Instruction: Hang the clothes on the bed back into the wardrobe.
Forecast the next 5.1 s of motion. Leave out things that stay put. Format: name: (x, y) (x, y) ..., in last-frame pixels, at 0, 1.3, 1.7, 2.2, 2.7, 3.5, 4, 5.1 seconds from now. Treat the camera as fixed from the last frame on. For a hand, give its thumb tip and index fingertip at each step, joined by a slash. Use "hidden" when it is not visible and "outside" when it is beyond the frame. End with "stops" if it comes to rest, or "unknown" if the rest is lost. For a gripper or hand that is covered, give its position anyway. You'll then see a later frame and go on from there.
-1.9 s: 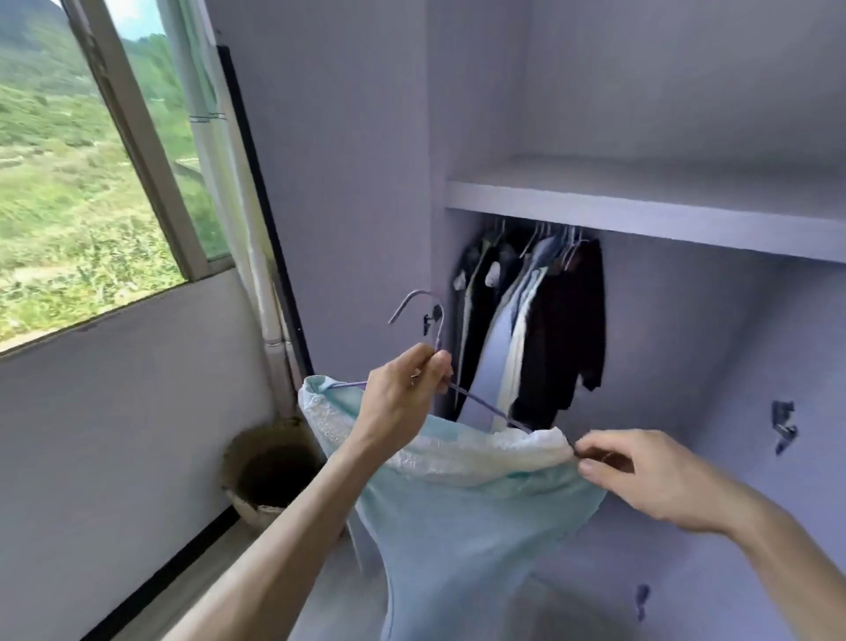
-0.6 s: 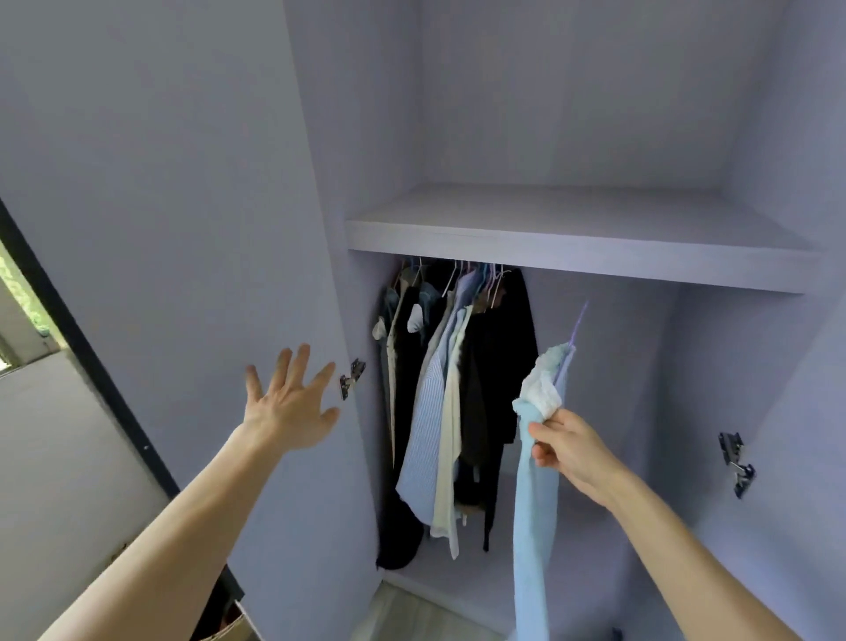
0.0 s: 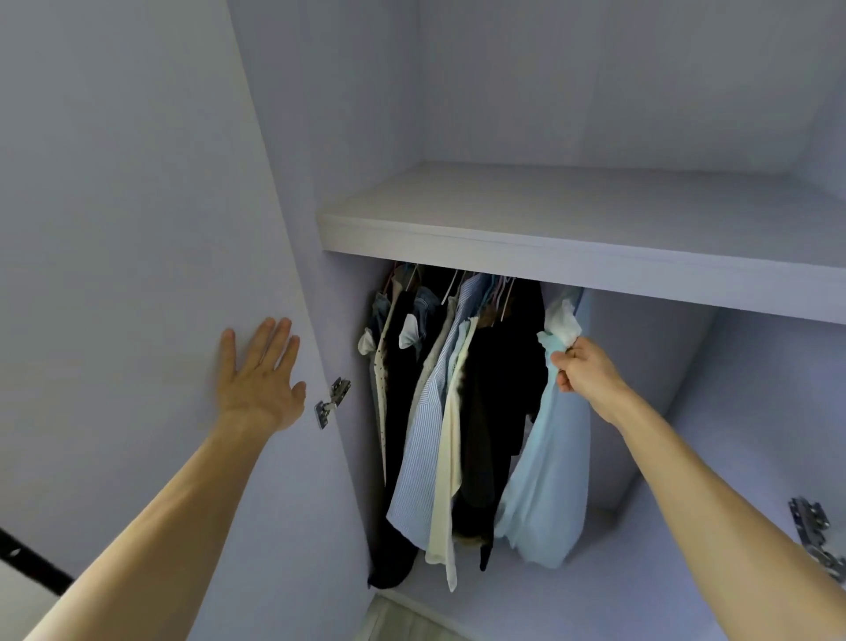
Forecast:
light blue dress with white trim on hanger: (553, 449) (519, 469) stops
left hand: (303, 373)/(293, 327) (287, 432)/(280, 380) outside unknown
right hand: (558, 355)/(559, 355) (503, 402)/(507, 381) (266, 623)/(246, 600) unknown

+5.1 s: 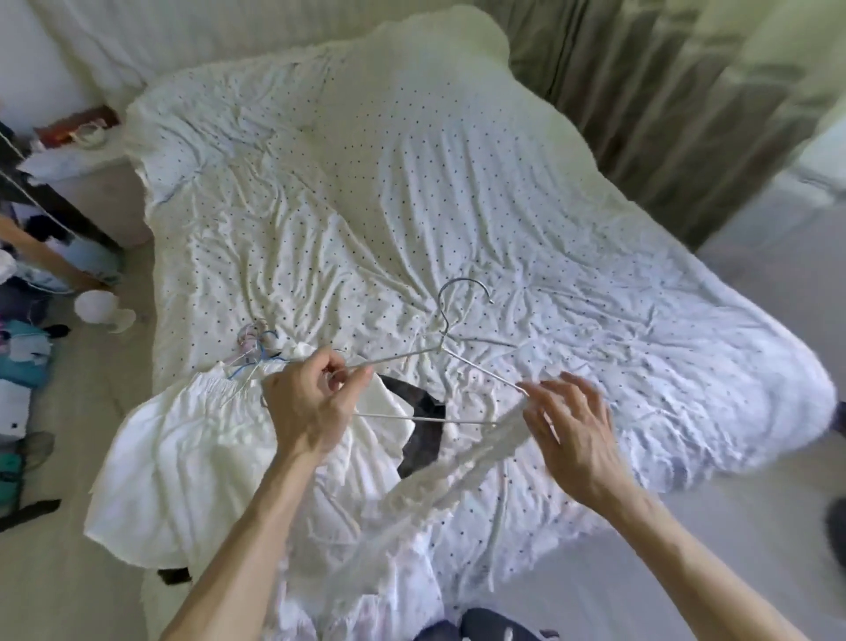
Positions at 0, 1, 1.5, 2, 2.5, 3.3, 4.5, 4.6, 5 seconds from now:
white ruffled floral camisole on hanger: (390, 529) outside outside outside hidden hidden hidden hidden hidden

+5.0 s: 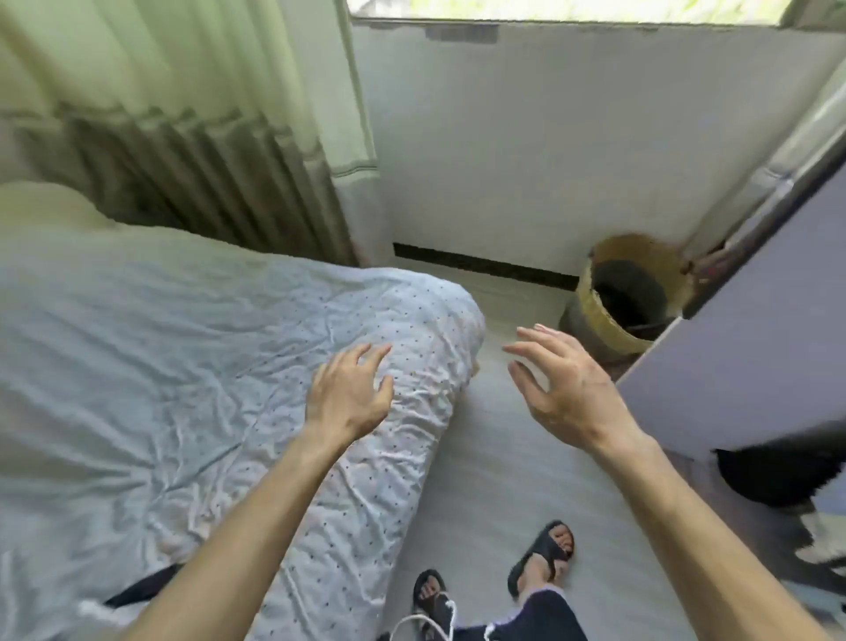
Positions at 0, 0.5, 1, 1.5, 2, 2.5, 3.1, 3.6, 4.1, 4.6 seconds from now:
cream thin-strap dress on hanger: hidden outside outside outside outside outside (366, 508) (585, 430) (735, 377) outside
left hand: (388, 377)/(386, 344) outside outside outside outside outside (344, 375)/(359, 374) (808, 228)/(754, 244) outside outside
right hand: (514, 367)/(506, 347) (192, 526)/(176, 513) outside outside outside outside (406, 348)/(396, 348) outside/(841, 251) outside outside

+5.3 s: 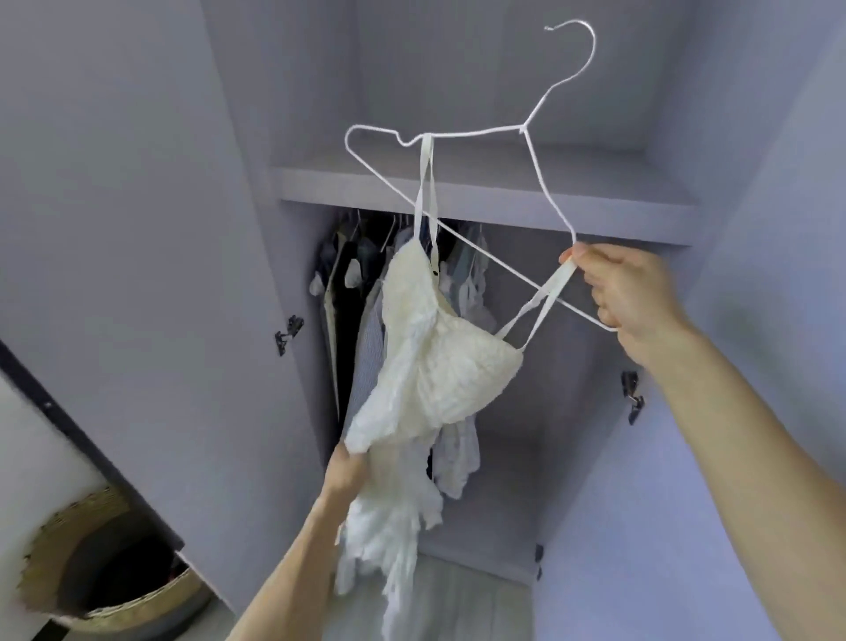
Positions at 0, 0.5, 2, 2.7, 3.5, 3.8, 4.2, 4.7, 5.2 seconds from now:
cream thin-strap dress on hanger: (416, 397) (439, 460) (509, 356) (495, 384) (475, 365) (475, 370) (472, 375) (452, 342) (452, 342)
left hand: (368, 437)/(375, 443) (421, 350)/(433, 352) (477, 211)/(468, 173) (482, 211)/(466, 169) (481, 210)/(466, 168) (482, 212)/(466, 170) (481, 215)/(465, 171) (456, 264)/(457, 222) (271, 520)/(256, 495)
right hand: (578, 246)/(562, 260) (565, 426)/(557, 439) (548, 297)/(544, 302) (532, 324)/(528, 322) (514, 276)/(506, 274) (495, 280)/(491, 281) (462, 288)/(477, 276) (480, 335)/(483, 321) (340, 434)/(332, 434)

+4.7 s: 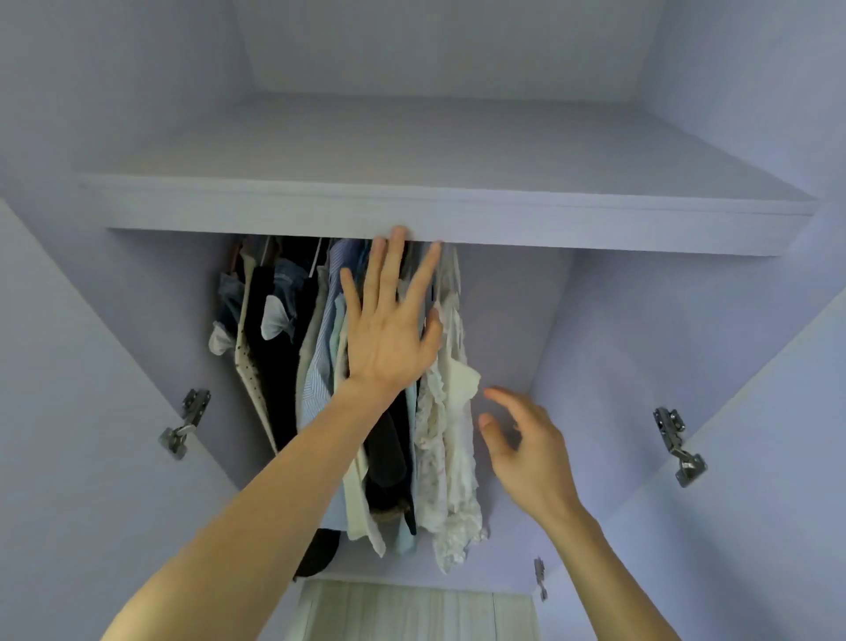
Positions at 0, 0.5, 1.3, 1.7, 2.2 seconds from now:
left hand: (433, 310)/(428, 248) outside unknown
right hand: (485, 418)/(484, 391) (290, 632)/(278, 616) unknown

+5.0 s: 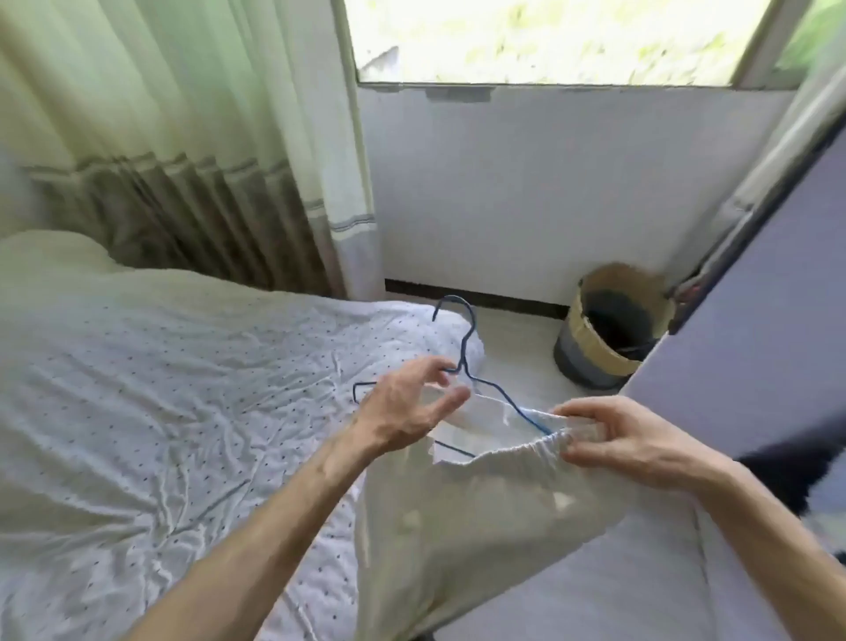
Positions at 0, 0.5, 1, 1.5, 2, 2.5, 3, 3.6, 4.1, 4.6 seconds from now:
white elastic-waist skirt on blue hanger: (469, 522) (601, 465) (725, 562) outside outside outside outside outside outside hidden
left hand: (468, 388)/(456, 375) (794, 314)/(735, 326) outside outside outside unknown
right hand: (552, 445)/(540, 420) outside outside outside outside unknown

